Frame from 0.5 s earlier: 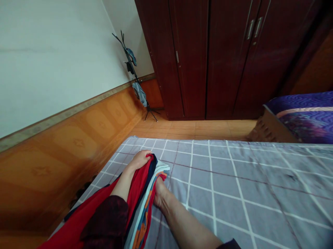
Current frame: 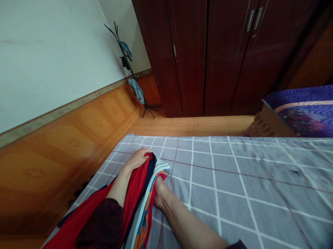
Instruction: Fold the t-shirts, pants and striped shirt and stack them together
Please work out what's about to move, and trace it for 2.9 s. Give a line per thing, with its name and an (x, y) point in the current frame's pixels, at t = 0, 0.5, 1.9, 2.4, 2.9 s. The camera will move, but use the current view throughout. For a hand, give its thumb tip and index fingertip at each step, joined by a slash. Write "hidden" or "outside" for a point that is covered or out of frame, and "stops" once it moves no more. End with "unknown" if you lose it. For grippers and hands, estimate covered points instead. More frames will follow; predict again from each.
left hand: (148, 156)/(152, 157) (150, 157)/(153, 159) (146, 154)/(148, 156) (139, 154)/(141, 155) (140, 156)/(141, 155)

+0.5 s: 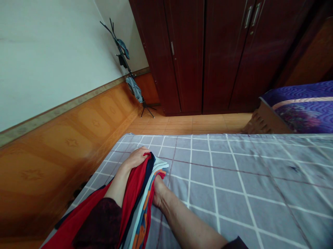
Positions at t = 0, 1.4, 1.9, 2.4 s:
left hand: (148, 156)/(152, 158) (144, 153)/(146, 156) (137, 153)/(139, 154) (138, 155)/(139, 155)

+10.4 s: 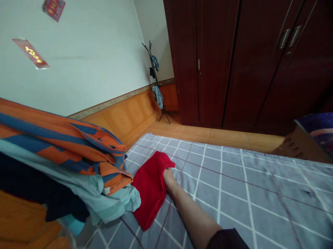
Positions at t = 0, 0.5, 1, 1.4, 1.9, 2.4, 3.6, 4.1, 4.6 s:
bunch of red and navy clothes: hidden (129, 189) (125, 185) (130, 189) (132, 189) (132, 189) (123, 183) (100, 166) (93, 191)
pale blue t-shirt: hidden (160, 165) (159, 175) (156, 171) (157, 171) (157, 171) (141, 154) (90, 132) hidden
orange and blue striped shirt: hidden hidden (160, 165) (130, 162) (130, 162) (131, 162) hidden hidden hidden
red t-shirt with white logo: (151, 187) (157, 195) (161, 160) (161, 165) (161, 164) (162, 164) (155, 180) (129, 123) (141, 175)
right hand: (160, 164)/(157, 157) (159, 162)/(159, 154) (157, 161)/(157, 154) (158, 168)/(153, 157) (158, 168)/(152, 158) (157, 168)/(153, 157) (169, 159)/(171, 155) (171, 161)/(172, 154) (171, 162)/(172, 155)

